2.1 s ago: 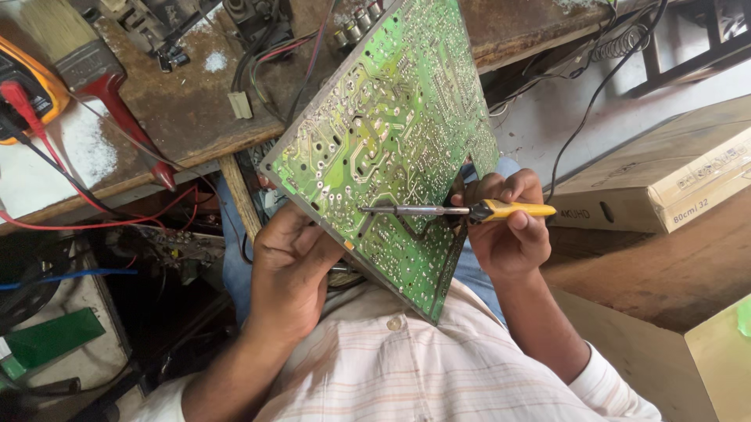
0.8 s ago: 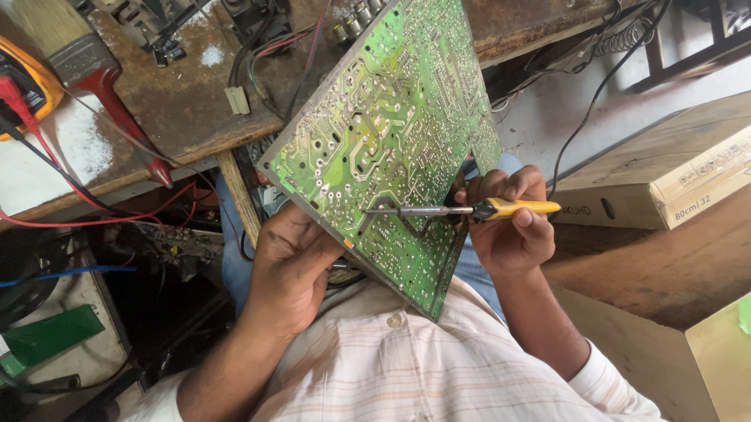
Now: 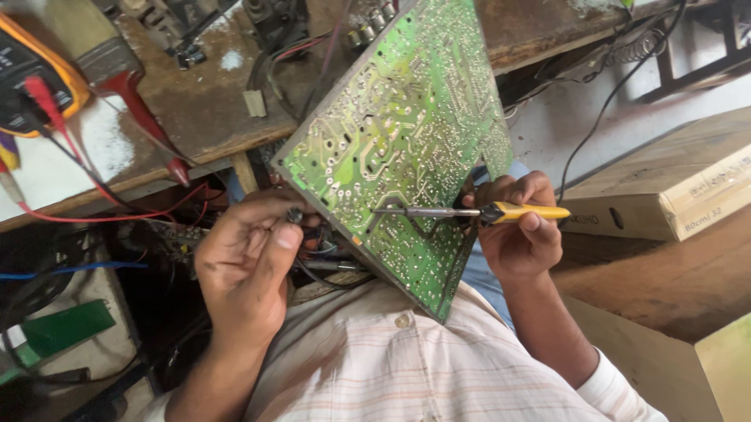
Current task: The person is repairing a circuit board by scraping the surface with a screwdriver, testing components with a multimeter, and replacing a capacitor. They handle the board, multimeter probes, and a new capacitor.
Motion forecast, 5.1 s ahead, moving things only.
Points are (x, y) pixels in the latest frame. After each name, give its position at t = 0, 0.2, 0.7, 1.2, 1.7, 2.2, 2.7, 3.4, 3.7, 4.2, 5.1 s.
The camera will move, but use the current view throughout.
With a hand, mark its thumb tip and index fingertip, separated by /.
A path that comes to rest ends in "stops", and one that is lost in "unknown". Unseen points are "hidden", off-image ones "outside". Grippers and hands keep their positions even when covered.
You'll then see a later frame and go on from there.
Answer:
green circuit board: (405, 152) (408, 148) (406, 148) (406, 149) (410, 146) (414, 145) (408, 144) (406, 143) (399, 142) stops
yellow soldering iron: (490, 212) (491, 210) (501, 205) (501, 206) (500, 200) (504, 195) (501, 195) (560, 153) (593, 117) (624, 84) (557, 160)
small black capacitor: (293, 216) (298, 228) (313, 224) (323, 228) hidden hidden hidden (182, 96) stops
left hand: (291, 228)/(293, 209) (287, 243)/(300, 227) (304, 240)/(303, 214) (314, 245)/(309, 223) (183, 128)/(182, 121) (198, 96)/(188, 82) (186, 93)/(175, 67) (386, 270)/(390, 230) (378, 260)/(387, 225) (363, 241)/(344, 173) (364, 257)/(313, 174)
right hand: (531, 217)/(517, 203) (533, 211)/(514, 201) (543, 204)/(522, 198) (543, 204)/(523, 198) (541, 199)/(520, 191) (545, 202)/(529, 183) (543, 200)/(525, 188) (603, 176)/(585, 158) (622, 149)/(608, 126) (639, 111)/(651, 92) (580, 192)/(593, 172)

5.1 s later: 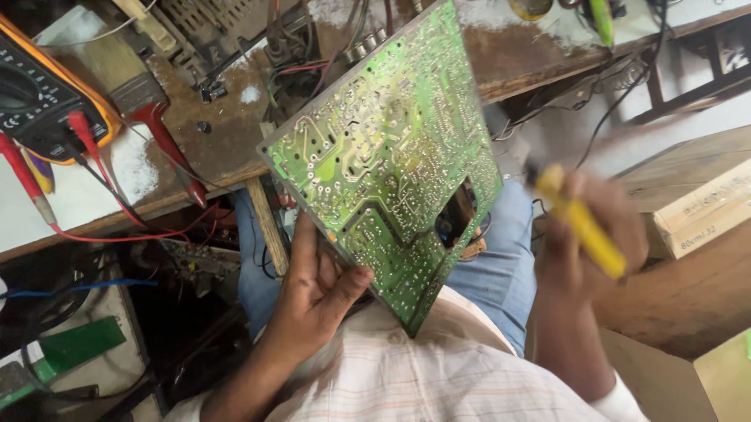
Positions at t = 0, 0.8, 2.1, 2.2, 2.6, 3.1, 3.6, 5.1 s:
yellow soldering iron: (540, 176) (468, 299) (464, 308) (464, 310) (464, 305) (480, 296) (482, 277) (485, 294)
left hand: (363, 269)/(317, 193) (374, 282)/(337, 198) (372, 280)/(337, 200) stops
right hand: (562, 205)/(575, 185) (502, 324)/(508, 318) (482, 335)/(491, 336) (477, 340)/(490, 339) (478, 339)/(491, 337) (514, 324)/(520, 311) (527, 320)/(521, 284) (509, 321)/(517, 321)

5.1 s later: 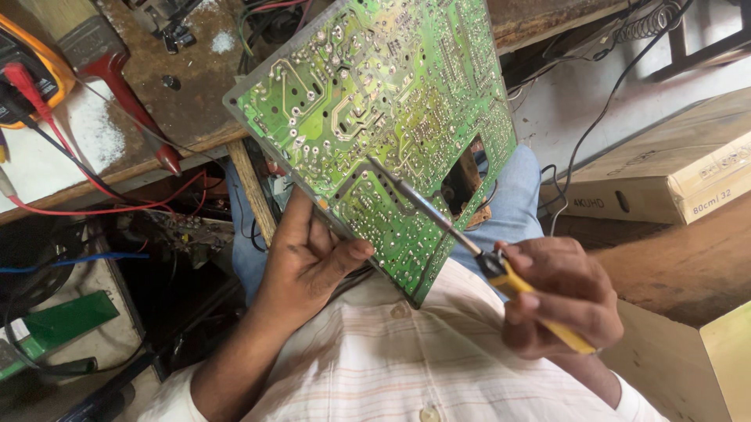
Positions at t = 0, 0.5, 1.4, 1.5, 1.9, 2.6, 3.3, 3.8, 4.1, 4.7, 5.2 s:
green circuit board: (381, 123) (389, 121) (390, 115) (393, 113) (394, 112) (395, 116) (393, 123) (388, 126) (385, 132) stops
yellow soldering iron: (490, 265) (651, 95) (568, 138) (548, 140) (560, 141) (591, 110) (559, 95) (555, 95) (539, 98) stops
left hand: (365, 247)/(328, 159) (361, 238)/(343, 167) (296, 189)/(300, 142) (320, 192)/(319, 151) (286, 182)/(304, 145) (307, 162)/(315, 142) (344, 145)/(346, 114) (345, 110)/(356, 83) (346, 136)/(349, 112) (337, 136)/(348, 123) (327, 123)/(346, 112)
right hand: (515, 294)/(525, 294) (674, 140)/(674, 107) (603, 159)/(598, 138) (587, 160)/(580, 140) (597, 159)/(591, 140) (572, 170)/(576, 146) (466, 151)/(527, 137) (473, 150)/(522, 140) (466, 159)/(509, 138) stops

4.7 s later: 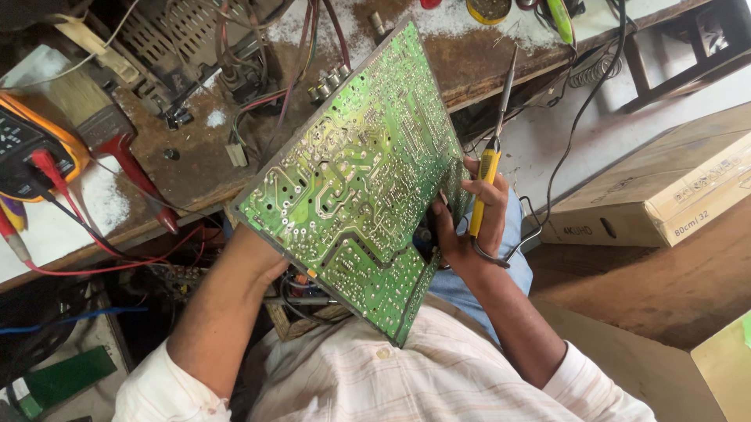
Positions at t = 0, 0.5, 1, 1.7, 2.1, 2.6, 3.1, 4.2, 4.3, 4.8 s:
green circuit board: (364, 184) (360, 184) (362, 181) (394, 194) (496, 186) (521, 180) (531, 181) (356, 207) (352, 199) (378, 203)
yellow soldering iron: (492, 149) (492, 148) (493, 148) (486, 242) (575, 246) (623, 257) (629, 257) (448, 258) (449, 247) (515, 223)
left hand: (317, 189)/(328, 176) (308, 178)/(325, 167) (311, 183)/(325, 173) (327, 156)/(345, 128) (381, 200)/(389, 134) (467, 224)/(429, 126) (471, 199)/(441, 131) (270, 221)/(299, 156) (256, 215)/(288, 165) (276, 169)/(316, 159)
right hand: (440, 200)/(468, 186) (441, 200)/(471, 183) (487, 197)/(504, 164) (405, 366)/(475, 306) (498, 347)/(589, 288) (566, 338)/(629, 272) (566, 341)/(645, 266) (388, 358)/(439, 313) (403, 341)/(441, 298) (524, 265)/(546, 236)

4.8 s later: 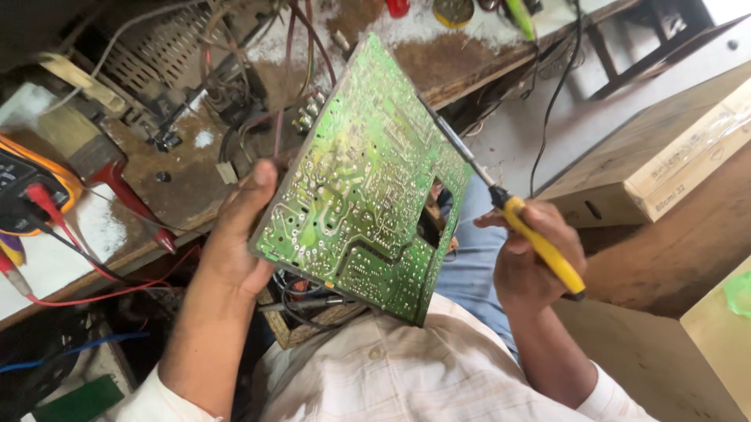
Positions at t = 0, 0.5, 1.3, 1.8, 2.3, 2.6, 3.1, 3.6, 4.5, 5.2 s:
green circuit board: (366, 193) (369, 186) (369, 177) stops
yellow soldering iron: (502, 199) (505, 199) (497, 211) (489, 221) (485, 228) (484, 230) (484, 230) (483, 220) (465, 180) (540, 115)
left hand: (259, 168)/(299, 156) (284, 183)/(308, 153) (283, 196)/(307, 161) (290, 207)/(304, 166) (281, 191)/(301, 167) stops
right hand: (515, 239)/(533, 208) (522, 234)/(537, 201) (519, 236)/(531, 206) (516, 235)/(590, 228) (507, 246)/(584, 241) (506, 247)/(580, 245) (506, 246)/(579, 244) (508, 238)/(581, 227) (499, 180)/(514, 164) (567, 126)/(569, 128)

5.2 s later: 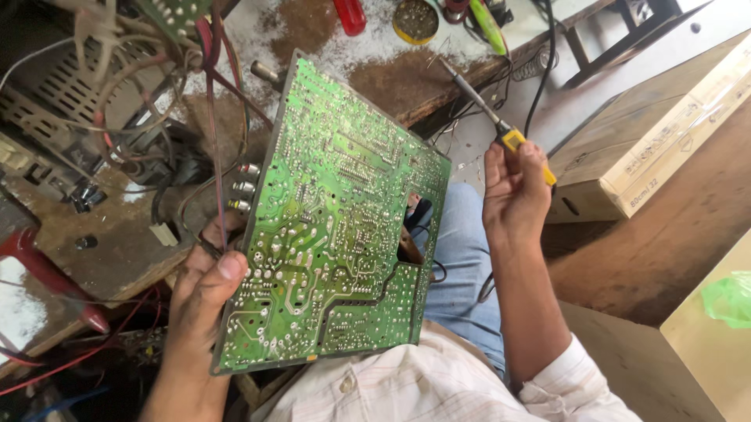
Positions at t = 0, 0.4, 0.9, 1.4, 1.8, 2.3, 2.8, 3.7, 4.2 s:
yellow soldering iron: (507, 135) (529, 92) (482, 59) (488, 108) (471, 275) (458, 283) (455, 283) (459, 266) (466, 240)
left hand: (237, 258)/(251, 208) (235, 259)/(252, 209) (233, 262)/(249, 218) (233, 267)/(249, 216) (239, 262)/(254, 215) (242, 236)/(257, 218) (244, 235)/(269, 196) (223, 240)/(250, 201) (215, 237)/(251, 203)
right hand: (534, 147)/(536, 147) (560, 105)/(583, 106) (495, 72)/(532, 66) (513, 135)/(570, 130) (510, 287)/(579, 280) (492, 304)/(565, 298) (488, 303)/(558, 299) (503, 279)/(565, 263) (512, 251)/(552, 234)

